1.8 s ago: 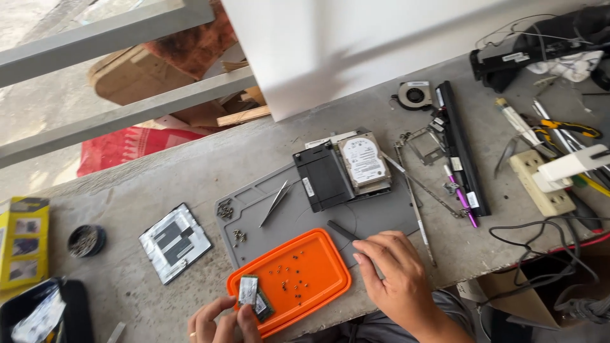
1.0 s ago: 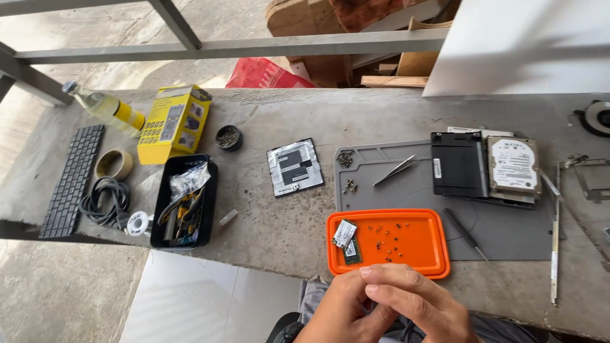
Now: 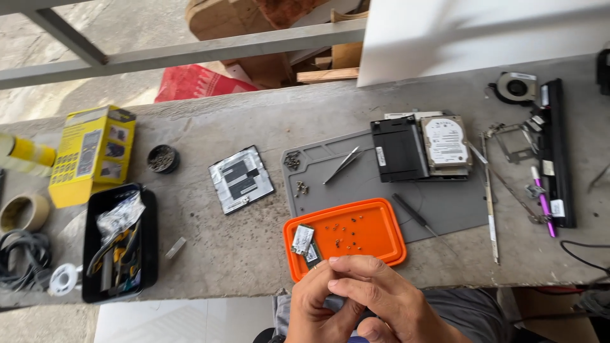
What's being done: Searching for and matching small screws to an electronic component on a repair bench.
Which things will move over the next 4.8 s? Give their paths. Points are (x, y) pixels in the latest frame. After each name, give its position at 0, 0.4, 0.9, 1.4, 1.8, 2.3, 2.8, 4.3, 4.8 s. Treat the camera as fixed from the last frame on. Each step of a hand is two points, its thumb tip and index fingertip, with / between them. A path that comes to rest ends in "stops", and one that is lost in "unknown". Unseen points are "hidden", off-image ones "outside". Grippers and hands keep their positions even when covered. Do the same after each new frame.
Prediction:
left hand: (369, 283)/(367, 285) (385, 287)/(373, 295) (379, 282)/(367, 292) (342, 261)/(341, 266) (288, 253)/(293, 240) (293, 254)/(288, 236) stops
right hand: (369, 326)/(333, 285) (486, 206)/(452, 215) (500, 208)/(465, 216) (442, 226)/(430, 222) (381, 241)/(374, 226) (337, 249)/(334, 226) (323, 233)/(325, 231) (378, 254)/(344, 240) (379, 236)/(364, 253)

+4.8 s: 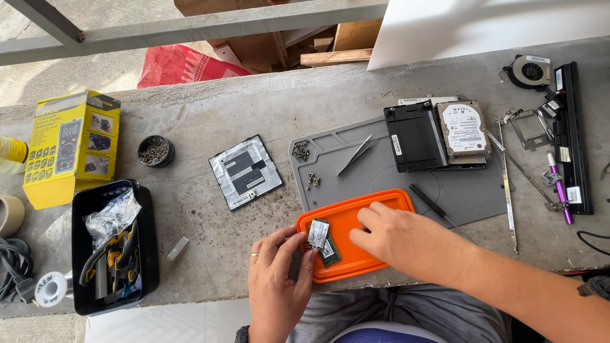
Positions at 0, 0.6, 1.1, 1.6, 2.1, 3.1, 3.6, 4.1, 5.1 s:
bunch of small mixed screws: (367, 232) (367, 214) (305, 147) stops
left hand: (311, 250)/(304, 235) (303, 249)/(297, 234) stops
right hand: (396, 228)/(382, 246) (372, 212)/(374, 221) (304, 148)/(303, 152) (308, 148)/(301, 151) (386, 242)/(378, 231) (372, 239)/(373, 241) (369, 233)/(375, 239) (305, 147)/(311, 149) (336, 188)/(301, 182)

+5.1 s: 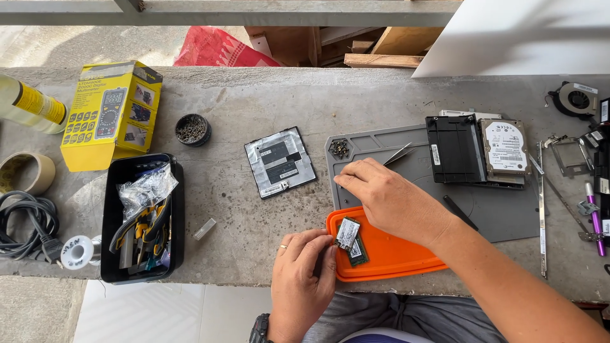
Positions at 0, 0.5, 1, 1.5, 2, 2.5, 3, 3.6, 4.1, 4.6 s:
bunch of longer brassy screws: (350, 182) (351, 183) (348, 182) (364, 160) (358, 144) stops
right hand: (370, 191)/(336, 180) (361, 191)/(340, 188) (360, 186)/(351, 190) (362, 161)/(355, 164) (367, 147)/(358, 143) (377, 176)/(370, 195) (368, 139)/(364, 137) (361, 143)/(357, 140) (345, 149)/(343, 146) (362, 151)/(345, 149)

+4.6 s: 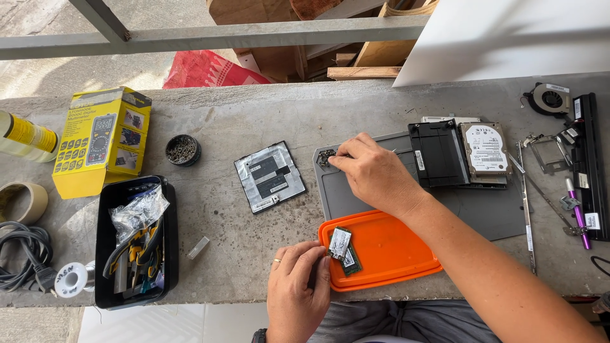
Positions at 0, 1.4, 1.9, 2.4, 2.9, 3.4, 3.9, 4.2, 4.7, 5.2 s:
foil-lined square cover panel: (270, 176) (270, 176) (270, 176) (270, 176) (270, 176) (270, 176) (270, 176) (277, 178) (280, 183) (290, 189)
left hand: (325, 257)/(325, 250) (325, 255)/(323, 248) (373, 246)/(376, 217) (419, 258)/(405, 273) (352, 263)/(352, 252) (315, 255)/(309, 245) (275, 199)/(274, 199) (286, 204)/(274, 193) (300, 212)/(264, 155) (309, 218)/(263, 161)
right hand: (348, 162)/(332, 161) (358, 168)/(341, 158) (450, 254)/(379, 226) (482, 312)/(401, 258) (443, 250)/(426, 234) (407, 261)/(394, 255) (415, 262)/(402, 254) (419, 262)/(407, 256) (439, 248)/(430, 236) (460, 151)/(465, 144)

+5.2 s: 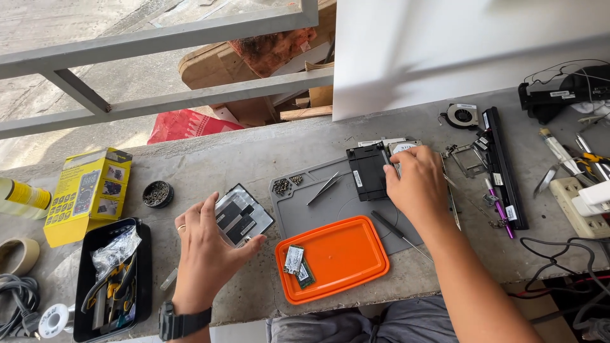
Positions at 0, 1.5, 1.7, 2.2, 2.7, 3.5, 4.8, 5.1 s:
foil-lined square cover panel: (239, 216) (227, 226) stops
black plastic cover panel: (371, 171) (366, 287) (374, 295) (378, 305) (380, 308) (380, 308) (325, 317) (327, 316)
left hand: (262, 241)/(217, 195) (351, 302)/(354, 263) (362, 317)/(363, 259) (352, 302)/(367, 267) (350, 298)/(363, 271) (347, 303)/(364, 272) (327, 271)/(343, 275) (326, 275)/(344, 274)
right hand: (389, 168)/(393, 162) (376, 263)/(366, 250) (373, 263)/(363, 256) (376, 270)/(368, 258) (375, 275)/(365, 264) (377, 278)/(373, 269) (385, 297)/(372, 286) (396, 280)/(386, 271)

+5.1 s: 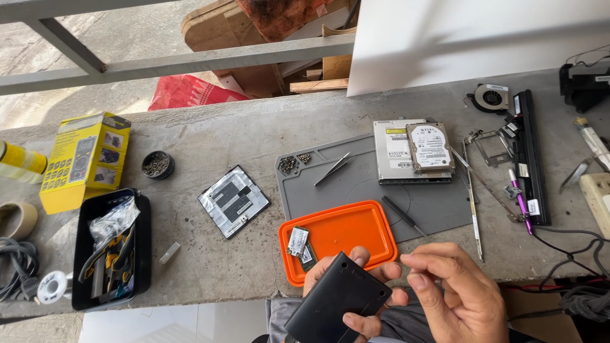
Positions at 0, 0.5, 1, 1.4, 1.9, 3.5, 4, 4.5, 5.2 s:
black plastic cover panel: (336, 303) (346, 301) (356, 304) (361, 298) (370, 293) hidden (381, 297) (396, 312) (439, 317)
curved silver tweezers: (574, 176) (574, 176) (574, 176) (574, 176) (574, 176) (576, 160) (441, 235) (472, 277) (543, 298)
left hand: (337, 260)/(357, 261) (346, 278)/(351, 265) (359, 274)/(356, 268) (368, 270)/(361, 259) (369, 264)/(363, 257) unknown
right hand: (416, 273)/(405, 262) (517, 235)/(502, 220) (420, 243)/(418, 233) (421, 236)/(413, 223) (403, 214)/(398, 209) (560, 161)/(582, 169) (446, 237)/(455, 231) (478, 258)/(475, 229) (509, 287)/(509, 278)

